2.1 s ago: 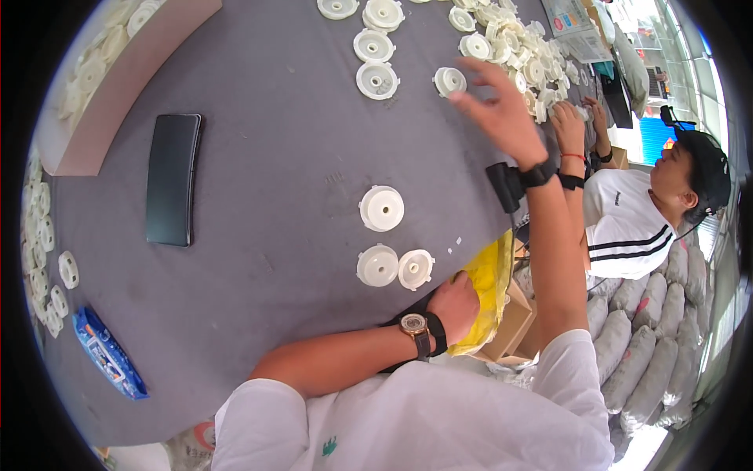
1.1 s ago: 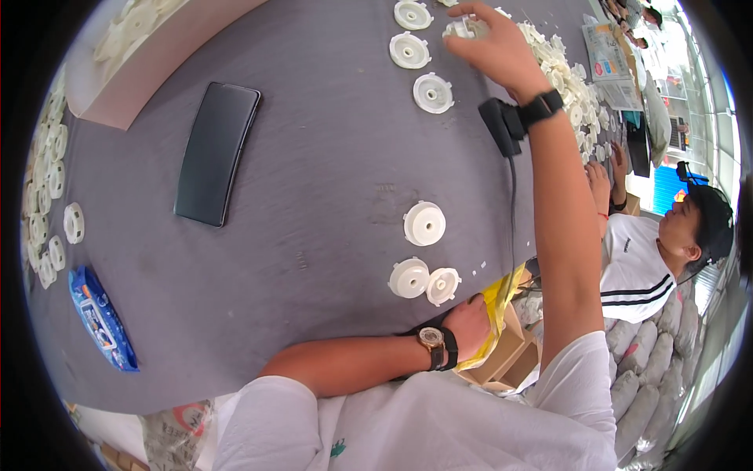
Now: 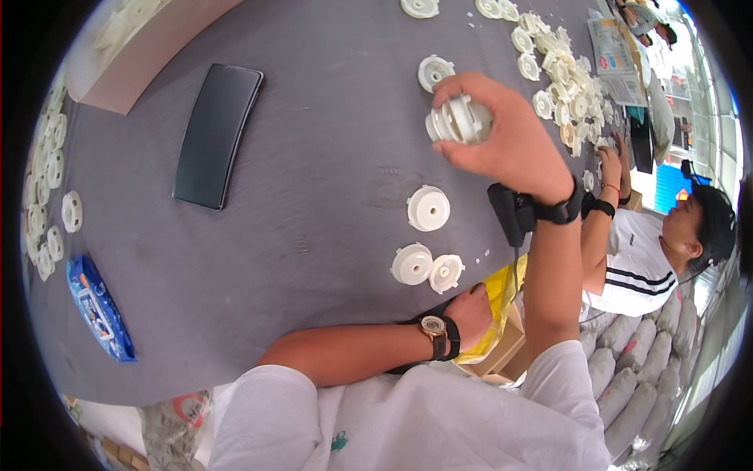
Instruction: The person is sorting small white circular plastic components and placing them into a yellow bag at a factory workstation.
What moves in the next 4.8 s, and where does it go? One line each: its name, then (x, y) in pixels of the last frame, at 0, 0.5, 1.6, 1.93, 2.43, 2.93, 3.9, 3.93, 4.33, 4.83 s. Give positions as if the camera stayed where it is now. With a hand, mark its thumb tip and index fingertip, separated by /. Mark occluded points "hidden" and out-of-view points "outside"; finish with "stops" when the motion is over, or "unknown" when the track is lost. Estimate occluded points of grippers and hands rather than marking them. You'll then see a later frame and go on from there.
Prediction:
stack of white plastic discs: (459, 120) (520, 118) (492, 300) hidden hidden hidden hidden hidden hidden hidden
stack of white plastic discs: hidden hidden hidden hidden (539, 115) (556, 166) (551, 162) (553, 163) (553, 67) (562, 150)
right hand: (447, 139)/(447, 101) (529, 126)/(503, 96) (488, 311)/(501, 287) (538, 224)/(551, 191) (539, 130)/(541, 95) (556, 167)/(559, 149) (543, 175)/(536, 143) (545, 176)/(539, 145) (536, 77)/(544, 57) (550, 163)/(565, 132)

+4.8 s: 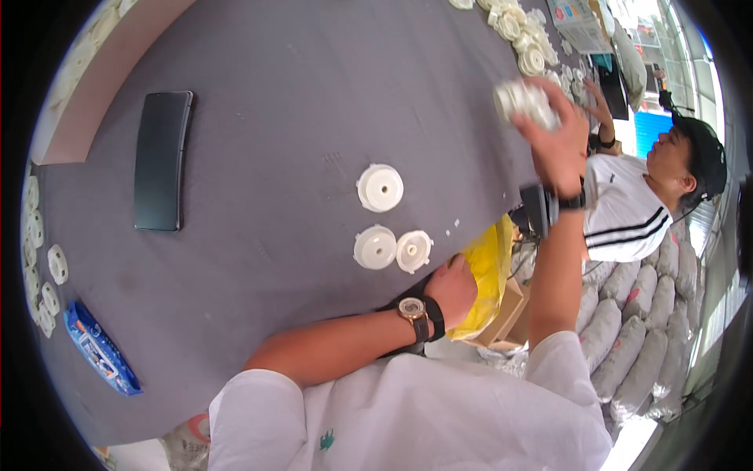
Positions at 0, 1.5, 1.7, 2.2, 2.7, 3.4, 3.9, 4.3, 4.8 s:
stack of white plastic discs: hidden hidden hidden (517, 151) (502, 139) (515, 133) (479, 49) (539, 157) hidden
stack of white plastic discs: hidden (469, 41) (480, 115) (477, 128) stops
right hand: (513, 119)/(526, 85) (458, 50)/(460, 22) (478, 144)/(481, 104) (511, 175)/(523, 143) (496, 151)/(516, 120) (501, 142)/(506, 110) (459, 62)/(470, 32) (519, 175)/(540, 136) (503, 262)/(509, 232)

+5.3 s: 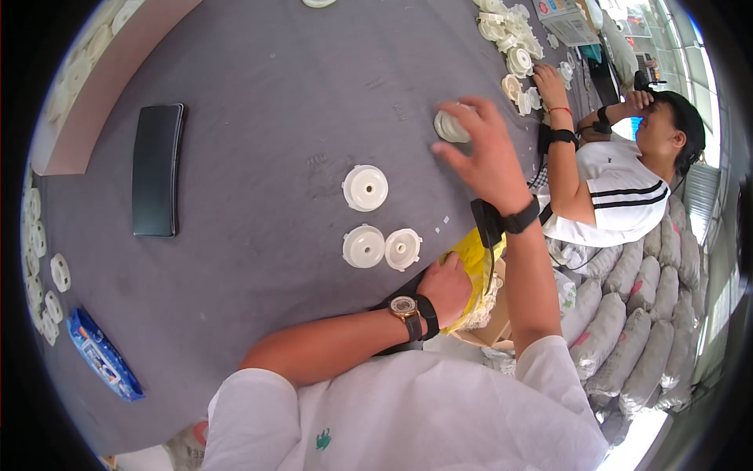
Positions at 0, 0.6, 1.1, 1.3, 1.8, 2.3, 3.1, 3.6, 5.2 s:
stack of white plastic discs: (453, 124) (502, 195) (475, 262) hidden hidden hidden hidden hidden hidden
left hand: (454, 293)/(452, 287) (452, 293)/(450, 286) (454, 290)/(451, 282) (454, 292)/(452, 283) (462, 291)/(459, 284) (470, 294)/(465, 288) stops
right hand: (456, 139)/(456, 110) (517, 210)/(504, 169) (472, 278)/(474, 253) (490, 247)/(488, 221) outside outside outside outside (301, 9)/outside

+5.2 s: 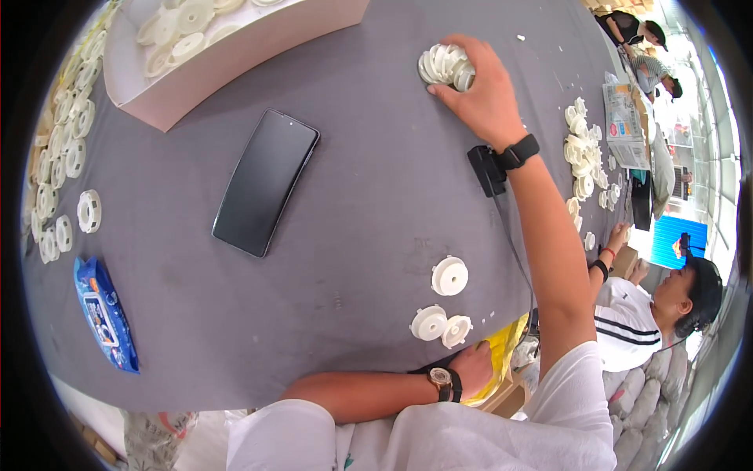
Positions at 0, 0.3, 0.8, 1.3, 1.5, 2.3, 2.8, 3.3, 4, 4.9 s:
yellow woven bag: (501, 351) (503, 353) (493, 355) (473, 335) (489, 344) (472, 352) (462, 357) (463, 388) (455, 378) (456, 374)
stack of white plastic discs: (447, 67) (463, 72) (561, 323) hidden hidden hidden hidden hidden hidden hidden
left hand: (479, 375)/(475, 370) (479, 375)/(476, 370) (464, 375)/(463, 368) (448, 367)/(443, 363) (468, 361)/(467, 355) (467, 364)/(457, 352) (421, 386)/(418, 376) (402, 400)/(410, 404) unknown
right hand: (438, 85)/(445, 43) (448, 93)/(464, 50) (546, 340)/(576, 304) (466, 363)/(469, 346) (459, 359)/(471, 337) (476, 337)/(483, 326) (472, 366)/(481, 359) (454, 409)/(468, 403) stops

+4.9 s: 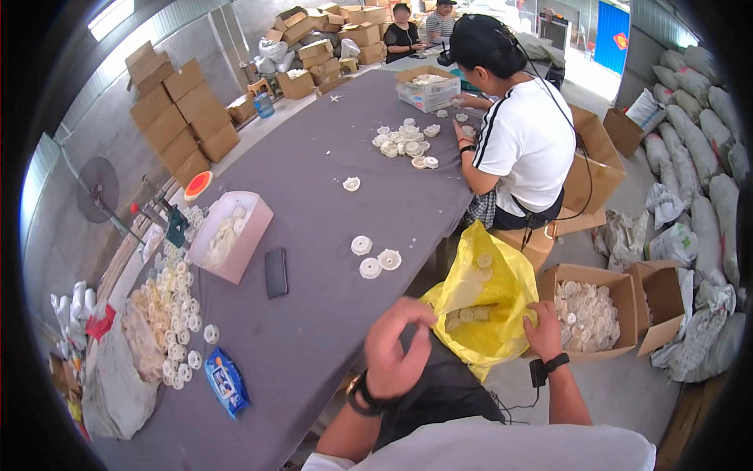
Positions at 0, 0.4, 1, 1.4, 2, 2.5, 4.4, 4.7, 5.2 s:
yellow woven bag: (482, 300) (503, 298) (502, 294) (501, 275) (490, 282) (489, 274) (475, 266) (477, 273) (481, 280)
stack of cream plastic discs: hidden hidden hidden hidden hidden (396, 164) (380, 189) (362, 213) (354, 217)
white plastic disc: (352, 184) (352, 184) (352, 184) (352, 184) (352, 184) (352, 184) (389, 197) (369, 254) (339, 253)
left hand: (426, 330)/(428, 320) (449, 306)/(427, 305) (436, 291)/(427, 303) (416, 259)/(414, 272) (444, 284)/(439, 259) (459, 280)/(454, 262) (465, 283)/(462, 271) stops
right hand: (527, 320)/(532, 306) (566, 317)/(565, 311) (569, 323)/(571, 315) (580, 302)/(574, 309) (573, 293)/(576, 283) (476, 191)/(469, 184) (395, 181)/(400, 178) (386, 214)/(388, 213) (387, 228)/(376, 216)

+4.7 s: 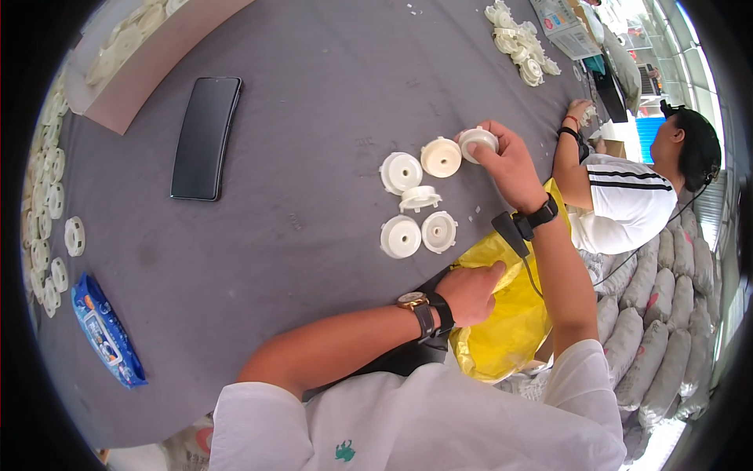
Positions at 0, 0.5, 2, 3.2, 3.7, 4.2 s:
yellow woven bag: (508, 300) (506, 310) (523, 275) (495, 305) (506, 300) (491, 297)
stack of cream plastic discs: (478, 145) (477, 156) (401, 240) (578, 291) (573, 363) (528, 366)
white plastic disc: (419, 199) (374, 170) stops
left hand: (488, 296)/(491, 276) (487, 295)/(494, 273) (496, 305)/(513, 281) (480, 294)/(490, 270) (476, 282)/(490, 257) (466, 275)/(479, 258)
right hand: (472, 141)/(469, 135) (462, 167)/(463, 137) (413, 254)/(391, 226) (562, 309)/(552, 246) (569, 364)/(570, 347) (530, 365)/(524, 356)

